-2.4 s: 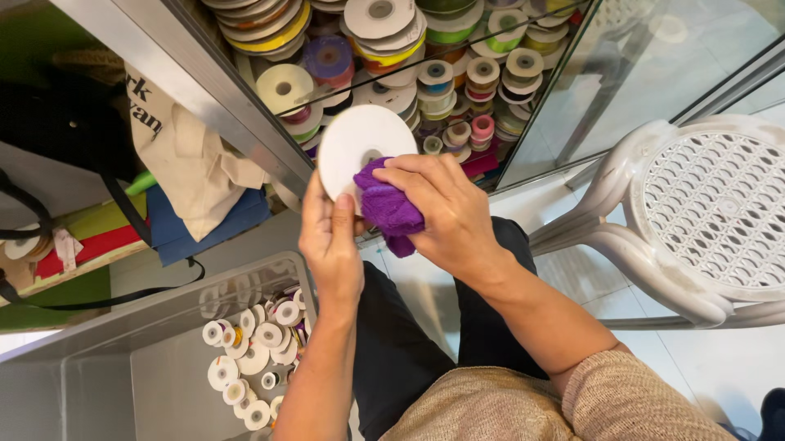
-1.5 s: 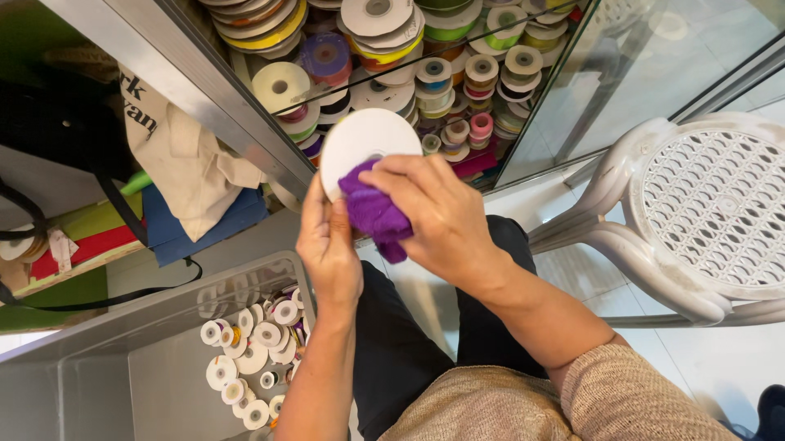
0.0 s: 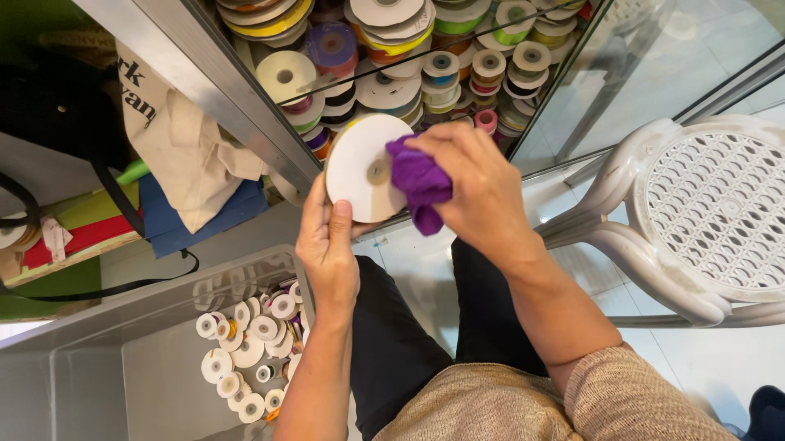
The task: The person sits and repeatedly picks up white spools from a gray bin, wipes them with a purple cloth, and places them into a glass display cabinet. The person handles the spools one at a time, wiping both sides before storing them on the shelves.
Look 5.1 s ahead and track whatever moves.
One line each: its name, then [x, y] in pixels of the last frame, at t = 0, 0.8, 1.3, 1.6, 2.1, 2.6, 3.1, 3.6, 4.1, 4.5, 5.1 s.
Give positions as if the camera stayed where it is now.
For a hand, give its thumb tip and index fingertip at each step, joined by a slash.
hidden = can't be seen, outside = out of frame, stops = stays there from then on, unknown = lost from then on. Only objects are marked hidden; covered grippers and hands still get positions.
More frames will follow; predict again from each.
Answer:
purple cloth: [418, 181] [391, 222] [417, 168] [389, 203] [411, 205] [406, 166] [383, 222] [418, 172] [389, 196] [442, 178] [579, 26]
large white spool with yellow ribbon: [374, 169] [371, 166] [391, 181] [391, 173] [368, 170] [393, 182] [368, 165] [378, 175] [397, 171] [393, 144] [498, 20]
left hand: [334, 204]/[323, 173] [332, 204]/[322, 174] [354, 210]/[346, 179] [354, 203]/[347, 171] [329, 204]/[317, 175] [358, 207]/[352, 178] [331, 203]/[320, 173] [343, 207]/[333, 175] [360, 200]/[355, 167] [356, 176]/[342, 146] [461, 40]/[476, 44]
right hand: [413, 178]/[412, 146] [388, 225]/[379, 193] [410, 165]/[411, 129] [389, 207]/[381, 173] [409, 209]/[401, 178] [404, 163]/[403, 132] [388, 225]/[374, 193] [416, 170]/[413, 137] [391, 197]/[383, 164] [429, 176]/[430, 143] [545, 28]/outside

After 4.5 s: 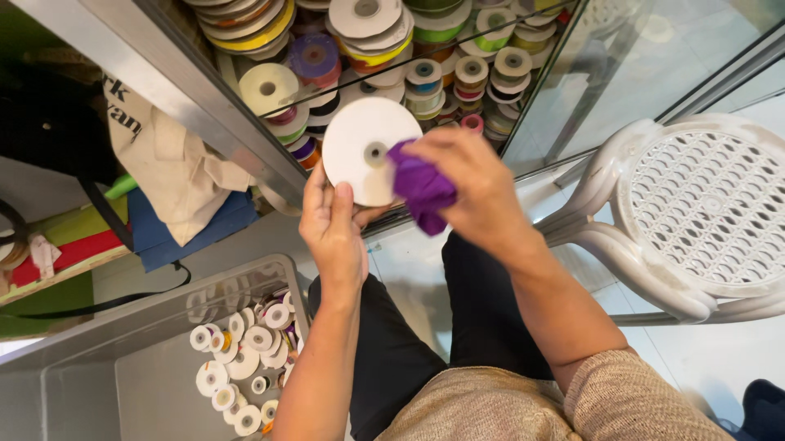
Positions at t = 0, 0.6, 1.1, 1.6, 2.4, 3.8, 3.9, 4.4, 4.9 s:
purple cloth: [421, 185] [548, 33] outside [495, 3] [295, 236] [220, 321] [220, 319] [226, 315] [227, 292]
large white spool with yellow ribbon: [373, 152] [473, 29] [440, 7] [435, 15] hidden hidden hidden hidden hidden
large white ribbon spool: [242, 361] [242, 361] [242, 361] [242, 361] [242, 361] [242, 361] [242, 361] [241, 360] [224, 373]
left hand: [337, 185]/[324, 156] [437, 49]/[453, 52] [435, 37]/[445, 48] [430, 46]/[457, 53] [264, 259]/[269, 241] [251, 372]/[237, 381] [250, 372]/[241, 385] [240, 367]/[236, 374] [223, 387]/[216, 393]
right hand: [408, 183]/[407, 151] [515, 35]/outside outside [474, 20]/outside [288, 251]/[284, 213] [227, 332]/[204, 315] [224, 333]/[205, 313] [230, 325]/[210, 305] [226, 307]/[217, 280]

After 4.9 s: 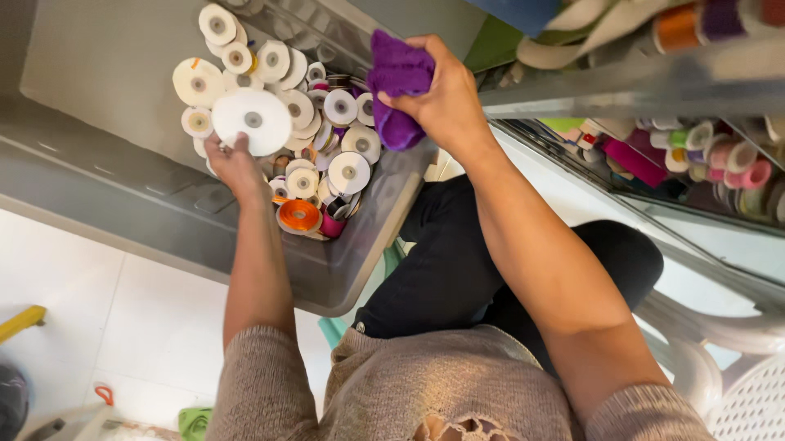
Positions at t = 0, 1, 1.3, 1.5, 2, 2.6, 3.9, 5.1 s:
purple cloth: [397, 83] outside [771, 208] [747, 191] [723, 229] outside outside outside
large white ribbon spool: [251, 120] [739, 189] [691, 178] [678, 171] [683, 158] [695, 176] [715, 156] [731, 165]
left hand: [242, 136]/[227, 133] [701, 196]/[714, 141] [660, 192]/[665, 139] [653, 186]/[666, 137] [645, 177]/[647, 121] [662, 193]/[676, 140] [637, 173]/[674, 127] [670, 189]/[692, 137]
right hand: [379, 100]/[401, 51] [776, 251]/outside [761, 212]/outside [751, 187]/outside [727, 221]/[762, 204] outside [783, 217]/outside [773, 219]/outside

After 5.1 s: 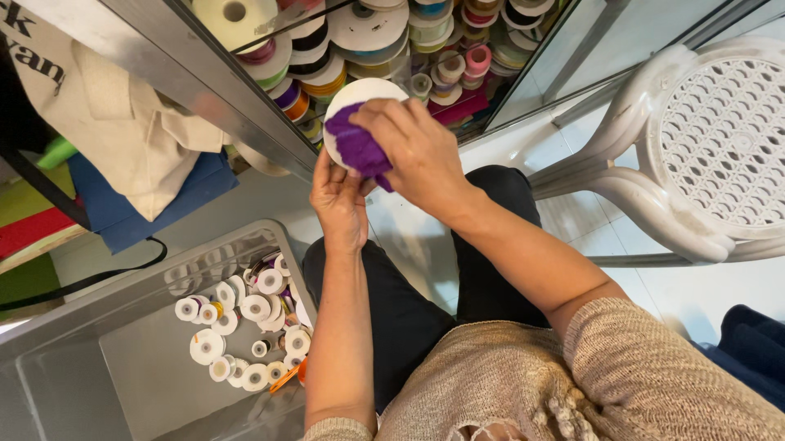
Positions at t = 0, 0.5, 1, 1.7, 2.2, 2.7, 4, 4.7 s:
purple cloth: [361, 143] [410, 130] [366, 111] [392, 147] [365, 111] [355, 176] [404, 144] [358, 110]
right hand: [361, 146]/[357, 114] [405, 126]/[406, 96] [395, 108]/[368, 79] [399, 151]/[387, 123] [394, 107]/[369, 75] [369, 173]/[351, 154] [410, 145]/[399, 118] [385, 111]/[363, 73]

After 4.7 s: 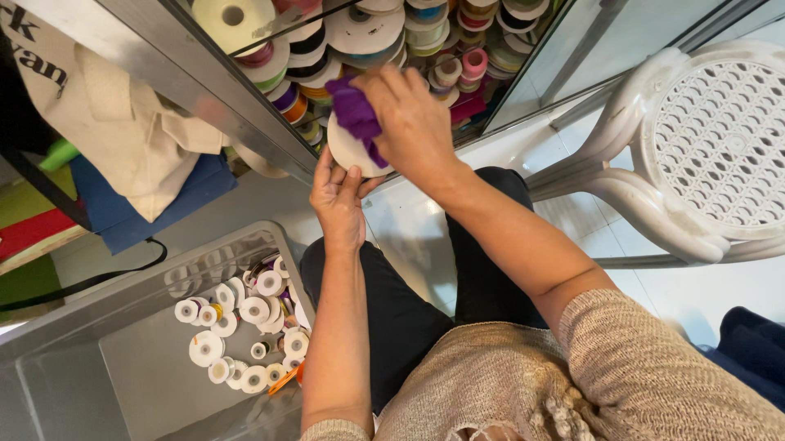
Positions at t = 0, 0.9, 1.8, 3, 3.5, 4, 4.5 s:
purple cloth: [356, 114] [537, 13] outside [322, 165] [202, 302] [231, 286] [241, 285]
large white ribbon spool: [368, 135] [436, 32] outside hidden hidden hidden hidden
smaller white ribbon spool: hidden hidden hidden [295, 324] [295, 324] [314, 310] [260, 340]
left hand: [357, 169]/[330, 143] [420, 93]/[368, 56] outside [288, 179]/[286, 160] [255, 331]/[246, 330] [314, 309]/[302, 316] [263, 346]/[262, 351]
right hand: [382, 115]/[360, 78] [505, 31]/outside outside [314, 185]/[317, 139] [199, 310]/[180, 287] [227, 292]/[214, 267] [229, 287]/[225, 264]

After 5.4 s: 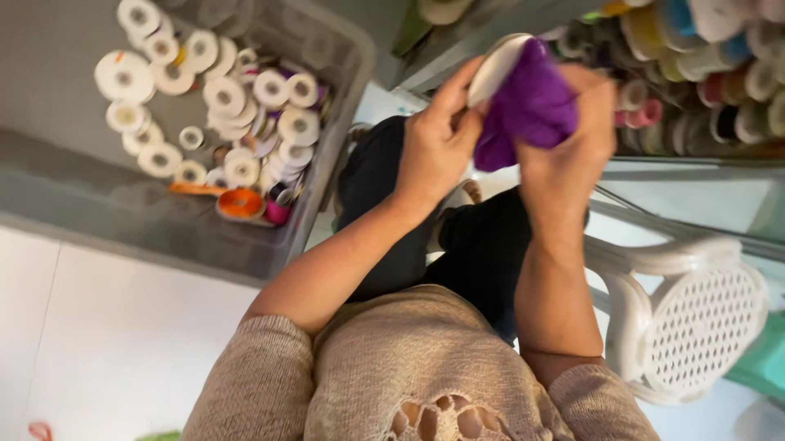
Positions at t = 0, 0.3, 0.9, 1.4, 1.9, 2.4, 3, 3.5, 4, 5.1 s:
purple cloth: [527, 104] [597, 133] [574, 129] [622, 109] [575, 147] [622, 112] [579, 141] [628, 121] [578, 154] [707, 195]
smaller white ribbon spool: [499, 71] [553, 91] [580, 90] [573, 107] [582, 96] [583, 110] [576, 97] [586, 106] [579, 101] [730, 137]
left hand: [480, 108]/[480, 62] [527, 110]/[525, 62] [527, 100]/[541, 61] [535, 113]/[541, 72] [533, 104]/[542, 63] [547, 120]/[546, 73] [522, 104]/[534, 67] [539, 113]/[546, 70] [528, 103]/[538, 66] [626, 139]/[658, 90]
right hand: [517, 102]/[551, 73] [581, 128]/[624, 103] [564, 141]/[606, 103] [613, 118]/[657, 87] [570, 151]/[597, 120] [623, 110]/[661, 90] [567, 147]/[601, 118] [616, 127]/[664, 99] [574, 157]/[606, 131] [692, 186]/[750, 169]

